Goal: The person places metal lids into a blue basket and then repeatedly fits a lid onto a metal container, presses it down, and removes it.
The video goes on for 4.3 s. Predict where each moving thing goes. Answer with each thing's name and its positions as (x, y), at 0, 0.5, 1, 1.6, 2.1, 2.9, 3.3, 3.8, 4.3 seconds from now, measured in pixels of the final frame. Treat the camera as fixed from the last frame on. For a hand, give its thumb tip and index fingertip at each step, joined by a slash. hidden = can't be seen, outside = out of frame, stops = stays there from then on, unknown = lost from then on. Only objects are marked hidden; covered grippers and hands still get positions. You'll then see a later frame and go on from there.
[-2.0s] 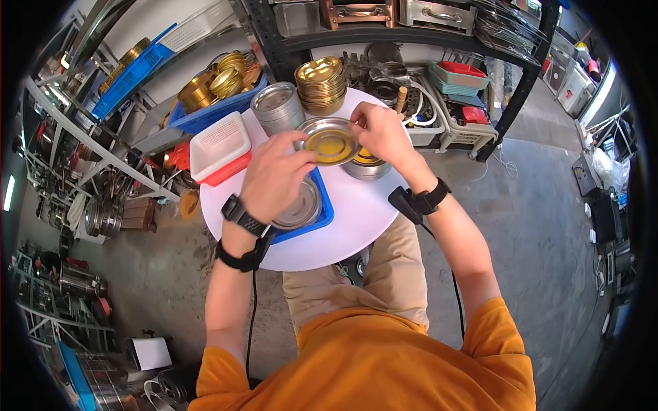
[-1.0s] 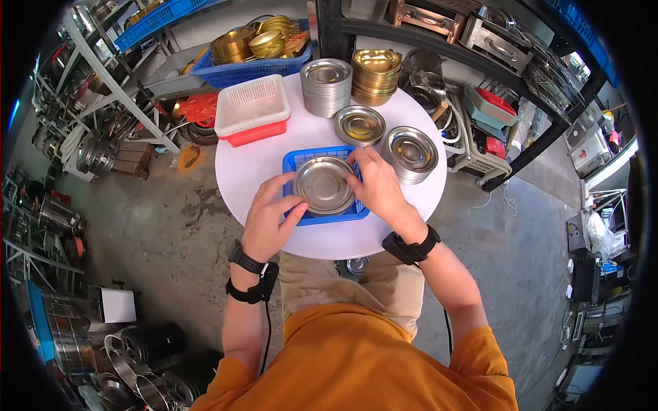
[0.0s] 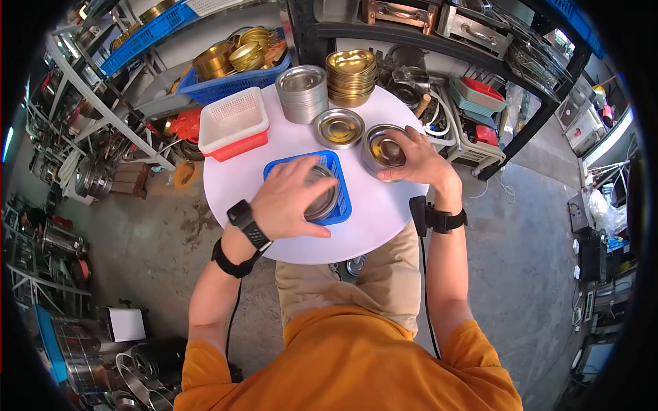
blue plastic basket: (307, 190) (306, 178) (305, 170) stops
short stack of steel lids: (387, 150) (387, 151) (383, 147) (386, 134) (390, 136) (412, 140) (370, 117) (339, 117) (339, 117)
round steel lid: (309, 190) (308, 177) (305, 169) stops
round steel lid: (388, 146) (388, 147) (385, 143) (390, 130) (393, 130) (415, 136) (376, 112) (343, 112) (343, 112)
left hand: (323, 234)/(333, 180) (319, 219)/(332, 165) (318, 210)/(327, 171) (310, 206)/(325, 180) (310, 206)/(325, 181) (310, 205)/(324, 181) (309, 209)/(323, 184) (309, 209)/(323, 184) (317, 211)/(334, 187)
right hand: (381, 179)/(389, 130) (382, 176)/(387, 128) (377, 172)/(385, 133) (384, 164)/(389, 124) (395, 126)/(414, 115) (428, 127)/(424, 137) (389, 104)/(387, 117) (356, 98)/(362, 108) (348, 100)/(357, 100)

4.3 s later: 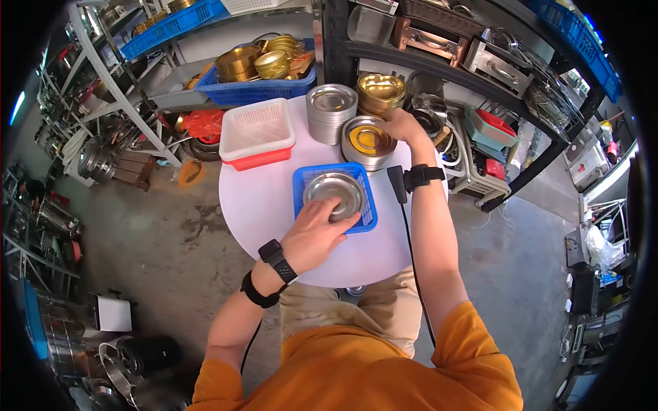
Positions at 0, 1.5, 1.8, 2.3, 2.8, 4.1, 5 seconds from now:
left hand: (339, 237)/(360, 215) (341, 149)/(351, 139) (341, 148)/(348, 138) (341, 148)/(348, 138) (340, 151)/(348, 136) (344, 157)/(356, 142) (348, 159)/(358, 145)
right hand: (376, 126)/(384, 127) (381, 129)/(386, 122) (380, 134)/(383, 127) (380, 131)/(385, 123) (384, 119)/(385, 112) (384, 125)/(388, 118) (388, 118)/(385, 114)

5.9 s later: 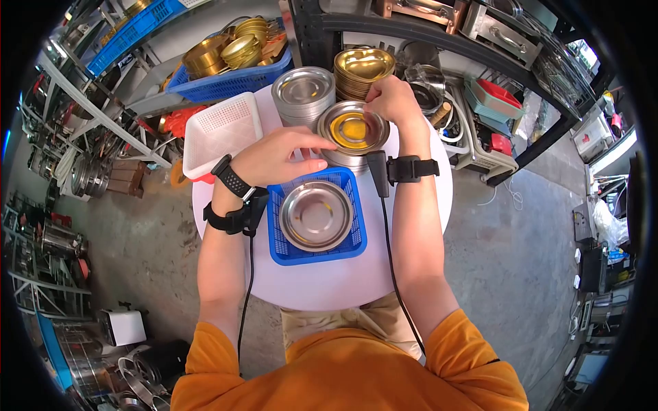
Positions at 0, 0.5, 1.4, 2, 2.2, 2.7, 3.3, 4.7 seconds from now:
round steel lid: (353, 127) (350, 130) (334, 133) (313, 207) (314, 208) (315, 216) (315, 216) hidden
round steel lid: hidden hidden hidden (351, 130) (351, 130) (351, 128) (343, 117) (315, 217)
left hand: (324, 165)/(329, 149) (303, 183)/(299, 174) (307, 139)/(308, 93) (308, 185)/(316, 175) (304, 184)/(307, 171) (306, 187)/(307, 180) (303, 129)/(302, 99) (316, 176)/(313, 160)
right hand: (369, 110)/(370, 102) (367, 115)/(375, 105) (355, 119)/(351, 109) (364, 108)/(372, 101) (366, 113)/(373, 105) (364, 113)/(370, 105) (361, 99)/(359, 97) (366, 116)/(371, 108)

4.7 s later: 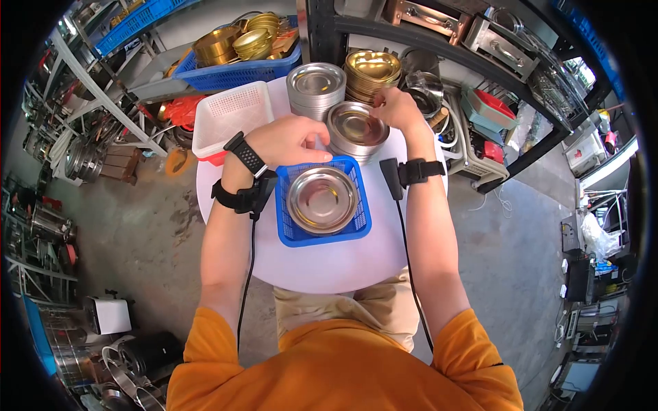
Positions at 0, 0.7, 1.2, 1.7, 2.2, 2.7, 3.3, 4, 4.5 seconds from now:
round steel lid: (357, 124) (360, 124) (359, 128) (330, 190) (323, 201) (325, 200) (325, 200) (325, 200) hidden
round steel lid: hidden hidden hidden (361, 127) (361, 127) (361, 127) (364, 127) (358, 142) (323, 201)
left hand: (329, 159)/(325, 146) (342, 143)/(344, 141) (338, 155)/(340, 147) (301, 233)/(307, 212) (296, 247)/(299, 225) (307, 227)/(311, 198) (344, 147)/(343, 142) (344, 166)/(339, 158) (312, 241)/(308, 231)
right hand: (373, 112)/(377, 106) (380, 119)/(387, 115) (383, 122)/(389, 120) (362, 182)/(373, 173) (351, 197)/(364, 187) (368, 158)/(376, 147) (391, 152)/(384, 146) (384, 168)/(385, 161) (349, 236)/(354, 226)

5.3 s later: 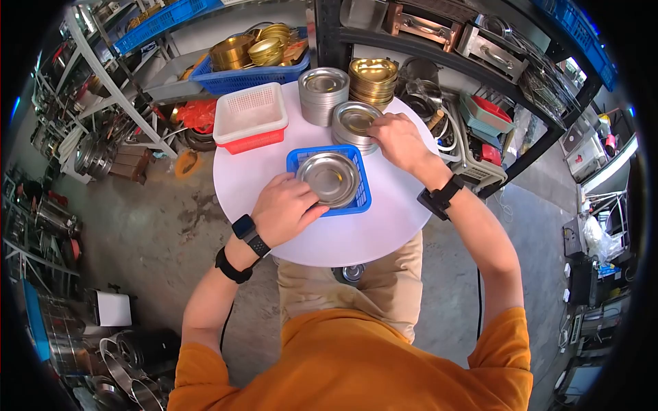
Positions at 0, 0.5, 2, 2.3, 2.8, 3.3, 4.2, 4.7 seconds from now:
left hand: (323, 209)/(318, 200) (320, 209)/(316, 201) (321, 210)/(311, 204) (322, 210)/(309, 205) (322, 210)/(310, 203) (344, 136)/(343, 128) (353, 135)/(350, 131) (356, 137)/(354, 132)

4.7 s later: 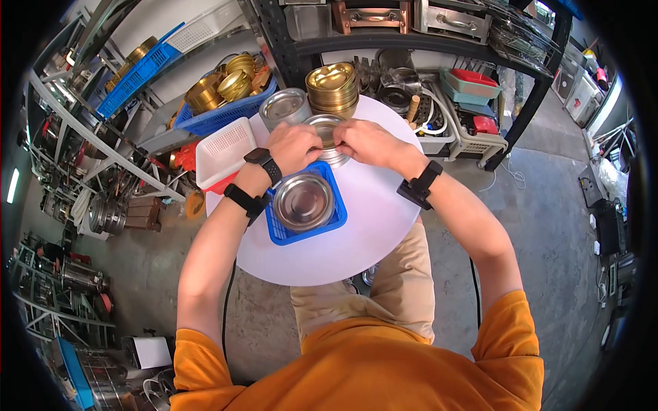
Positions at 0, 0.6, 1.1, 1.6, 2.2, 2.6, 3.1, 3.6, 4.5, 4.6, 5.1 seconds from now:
round steel lid: (326, 133) (331, 133) (333, 129) (334, 124) (333, 128) (330, 131) (295, 174) (301, 202) stops
left hand: (319, 153)/(317, 149) (326, 149)/(322, 145) (327, 140)/(326, 139) (325, 148)/(325, 145) (327, 148)/(328, 143) (317, 142)/(318, 137) (275, 198)/(279, 191) (297, 235)/(289, 224) (298, 235)/(290, 222) (296, 218)/(286, 201) (323, 153)/(323, 148)
right hand: (343, 147)/(342, 143) (340, 150)/(341, 129) (335, 146)/(345, 115) (335, 146)/(343, 115) (334, 150)/(344, 128) (333, 145)/(342, 132) (318, 191)/(319, 174) (324, 211)/(324, 194) (335, 145)/(333, 141) (334, 147)/(333, 142) (335, 150)/(338, 133)

